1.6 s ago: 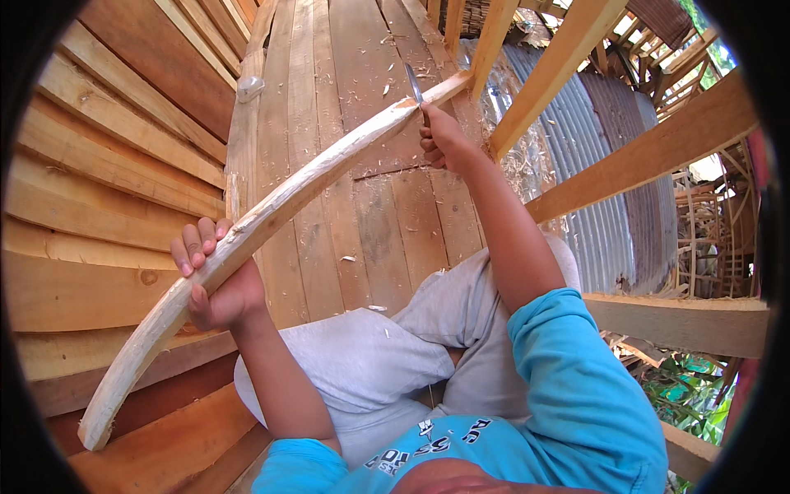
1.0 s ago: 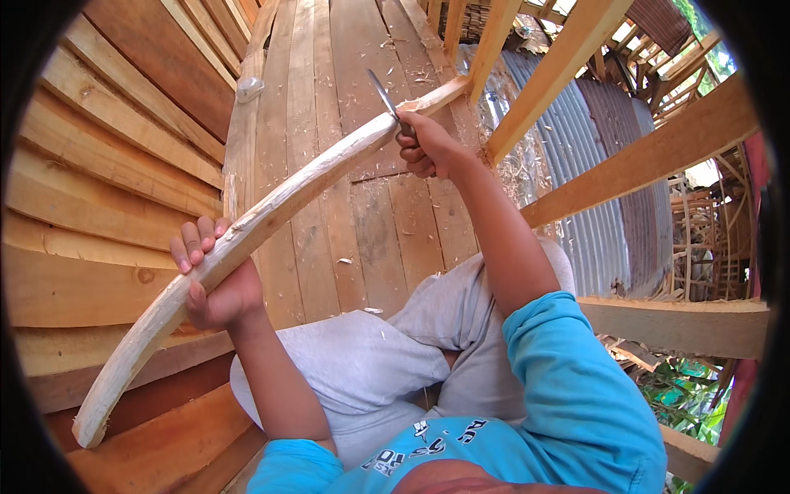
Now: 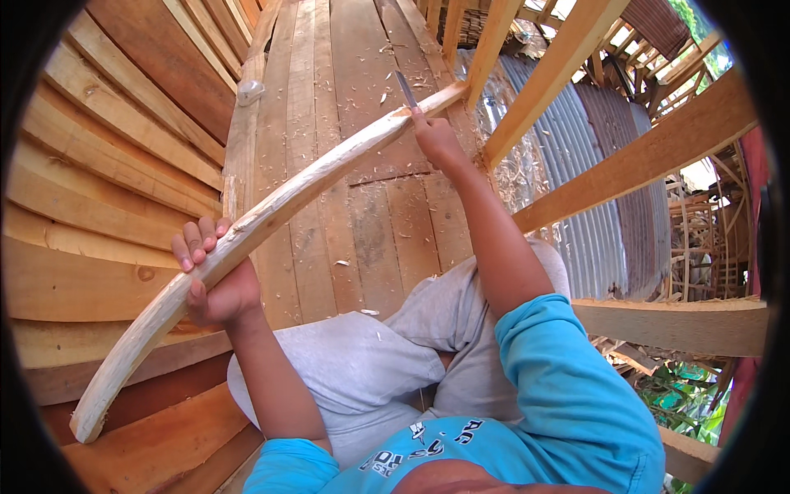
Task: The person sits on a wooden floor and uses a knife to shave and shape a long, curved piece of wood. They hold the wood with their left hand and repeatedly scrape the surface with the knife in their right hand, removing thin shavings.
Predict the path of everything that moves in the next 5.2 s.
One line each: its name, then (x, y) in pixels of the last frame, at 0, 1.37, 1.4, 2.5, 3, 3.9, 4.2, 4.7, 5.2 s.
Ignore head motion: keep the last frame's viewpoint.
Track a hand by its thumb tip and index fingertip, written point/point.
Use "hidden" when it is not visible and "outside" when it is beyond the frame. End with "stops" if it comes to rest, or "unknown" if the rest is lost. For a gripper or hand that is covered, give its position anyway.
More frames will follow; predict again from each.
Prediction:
long curved piece of wood: (276, 207) (274, 210) (269, 214) (248, 230) (250, 229) (249, 233) (257, 226) stops
knife: (411, 101) (409, 91) (395, 98) (318, 159) (333, 148) (347, 142) (371, 124) (373, 134) (334, 145)
left hand: (195, 289)/(188, 268) (197, 291)/(187, 267) (197, 291)/(187, 268) (198, 286)/(191, 263) (198, 287)/(189, 267) (192, 286)/(188, 266) (205, 275)/(198, 256) (202, 279)/(196, 262) (199, 283)/(193, 264)
right hand: (416, 113)/(421, 135) (407, 109)/(416, 121) (403, 113)/(410, 122) (349, 151)/(365, 187) (374, 145)/(382, 169) (377, 143)/(386, 167) (404, 131)/(408, 152) (399, 135)/(401, 153) (374, 140)/(383, 160)

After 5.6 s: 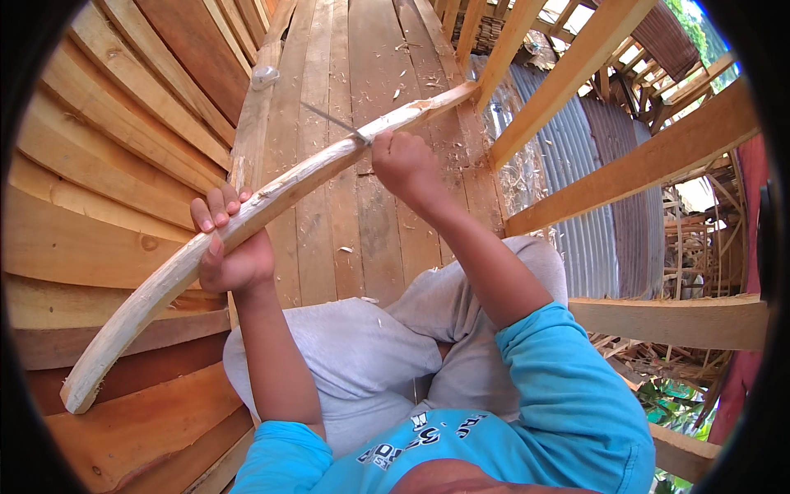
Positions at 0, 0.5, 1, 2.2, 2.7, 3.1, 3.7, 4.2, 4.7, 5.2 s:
long curved piece of wood: (276, 196) (288, 188) (284, 188) (280, 191) (278, 189) (284, 187) (281, 199) (274, 189) (284, 203) (251, 205)
knife: (353, 131) (450, 103) (449, 101) (403, 116) (362, 133) (375, 131) (349, 145) (453, 106) (470, 139) (489, 180)
left hand: (214, 245)/(206, 225) (224, 236)/(215, 219) (221, 244)/(212, 223) (207, 251)/(206, 230) (215, 210)/(210, 218) (241, 224)/(221, 224) (243, 244)/(218, 238) (231, 222)/(215, 219) (247, 231)/(228, 223) (192, 245)/(178, 243)
right hand: (385, 131)/(395, 156) (465, 120)/(460, 140) (464, 123)/(458, 141) (433, 118)/(432, 139) (400, 132)/(405, 161) (413, 134)/(414, 154) (389, 143)/(394, 164) (474, 133)/(475, 141) (492, 99)/(493, 122) (523, 186)/(524, 187)

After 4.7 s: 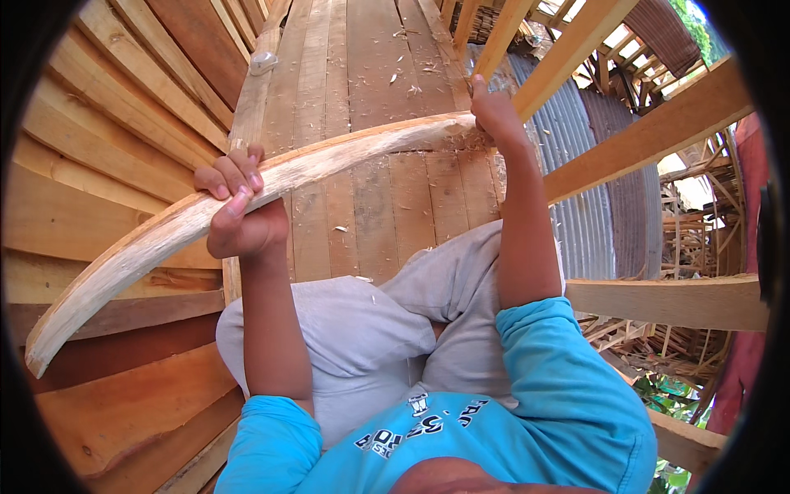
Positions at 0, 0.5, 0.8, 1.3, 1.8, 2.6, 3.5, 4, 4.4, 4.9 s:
long curved piece of wood: (272, 177) (240, 179) (233, 184) (228, 187) (230, 187) (236, 183) (236, 183) (238, 182) stops
knife: (459, 122) (478, 161) (375, 246) (393, 234) (401, 193) (397, 223) (409, 147) (427, 100) (377, 116) (389, 107)
left hand: (236, 204)/(219, 197) (184, 217)/(171, 216) (186, 218)/(171, 212) (192, 218)/(173, 212) (198, 216)/(179, 213) (204, 209)/(188, 205) (204, 209)/(187, 207) (203, 216)/(186, 213) (203, 222)/(184, 215) (210, 217)/(190, 207)
right hand: (479, 82)/(480, 105) (511, 166)/(512, 168) (402, 232)/(397, 227) (417, 213)/(411, 212) (429, 194)/(430, 187) (423, 205)/(414, 200) (432, 157)/(436, 154) (440, 139)/(443, 133) (415, 143)/(419, 141) (416, 121)/(410, 105)

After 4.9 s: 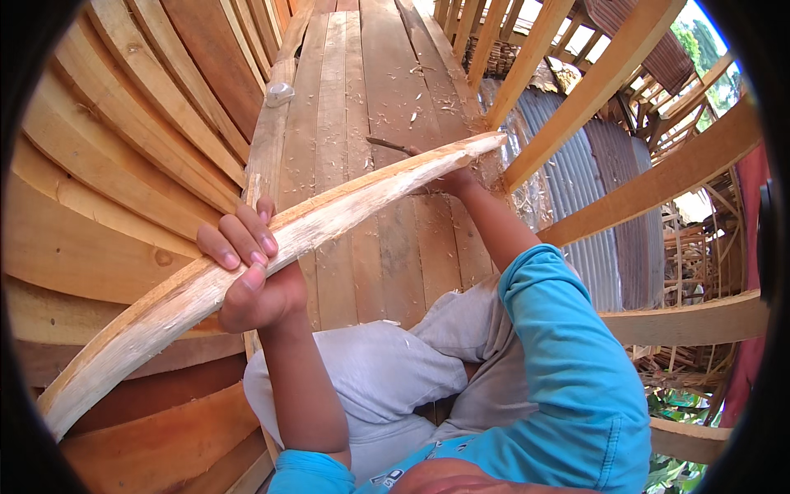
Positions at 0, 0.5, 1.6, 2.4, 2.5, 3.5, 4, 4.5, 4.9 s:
long curved piece of wood: (289, 235) (295, 235) (293, 237) (302, 234) (300, 233) (303, 231) (307, 231) stops
knife: (400, 148) (427, 121) (449, 126) (447, 129) (463, 117) (470, 132) (463, 138) (415, 114) (456, 112)
right hand: (426, 162)/(420, 146) (428, 154)/(427, 126) (433, 142)/(445, 129) (436, 138)/(436, 139) (441, 124)/(449, 122) (438, 142)/(439, 141) (440, 142)/(450, 142) (418, 124)/(422, 119) (433, 122)/(442, 117)

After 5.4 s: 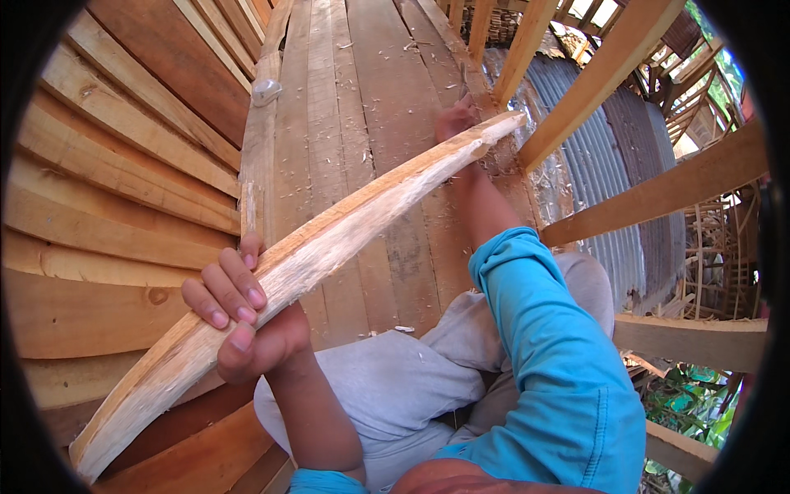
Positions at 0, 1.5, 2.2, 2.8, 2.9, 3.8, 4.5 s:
long curved piece of wood: (290, 266) (269, 271) (294, 246) (302, 249) (301, 246) (299, 242) (293, 247)
knife: (465, 94) (488, 205) (516, 130) (463, 113) (464, 114) (416, 145) (364, 185)
left hand: (244, 332)/(218, 323) (200, 292)/(194, 312) (228, 290)/(215, 307) (246, 330)/(218, 319) (241, 325)/(212, 303) (246, 308)/(225, 302) (249, 316)/(225, 302)
right hand: (459, 107)/(466, 98) (524, 210)/(536, 219) (526, 142)/(530, 164) (480, 132)/(471, 155) (482, 130)/(474, 155) (436, 150)/(434, 163) (400, 178)/(411, 208)

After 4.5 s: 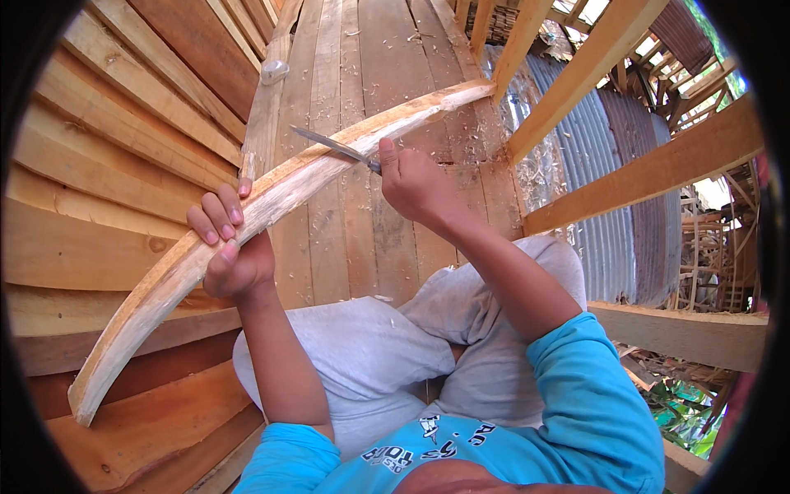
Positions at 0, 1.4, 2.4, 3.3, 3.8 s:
knife: (351, 153) (371, 136) (458, 79) (439, 102) (396, 119)
right hand: (382, 147)/(393, 178) (421, 130)/(423, 150) (466, 96)/(461, 112) (445, 123)/(447, 138) (407, 145)/(414, 163)

